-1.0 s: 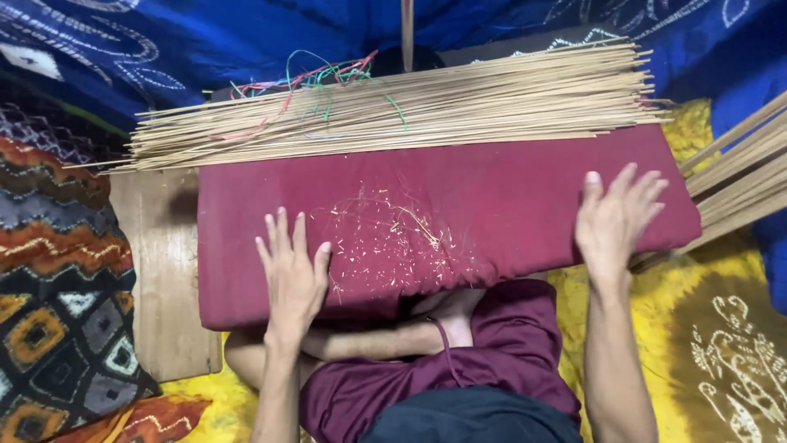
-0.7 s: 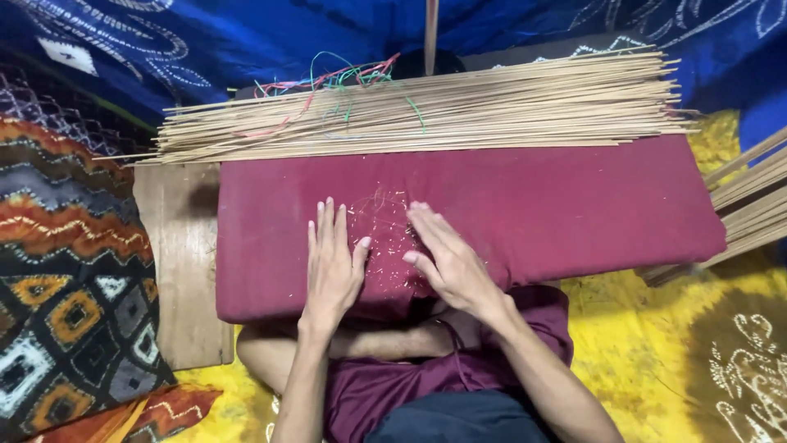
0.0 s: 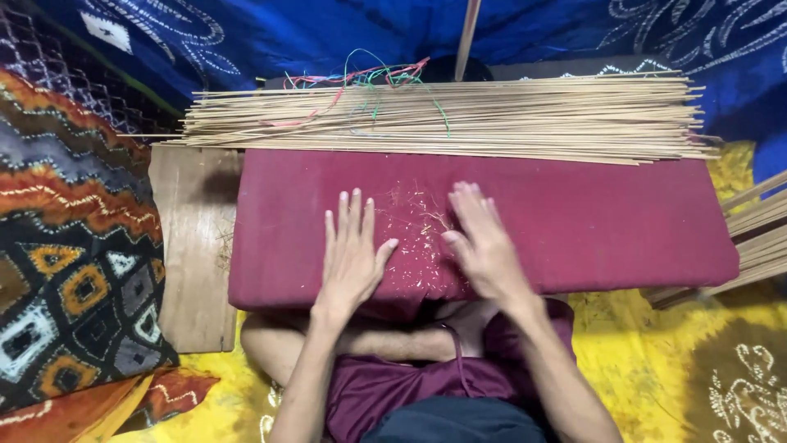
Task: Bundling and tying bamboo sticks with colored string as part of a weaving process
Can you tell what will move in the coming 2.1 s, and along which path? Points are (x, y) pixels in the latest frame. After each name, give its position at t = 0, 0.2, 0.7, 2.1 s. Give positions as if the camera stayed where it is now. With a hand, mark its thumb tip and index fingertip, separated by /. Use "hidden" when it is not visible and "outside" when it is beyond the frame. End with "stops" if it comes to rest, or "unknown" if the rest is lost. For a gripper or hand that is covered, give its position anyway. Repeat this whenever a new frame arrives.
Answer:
left hand: (395, 239)/(371, 203) (379, 240)/(356, 203) (372, 233)/(360, 199) (385, 241)/(371, 206)
right hand: (442, 234)/(453, 191) (459, 243)/(489, 197) (442, 211)/(461, 182) (434, 240)/(460, 199)

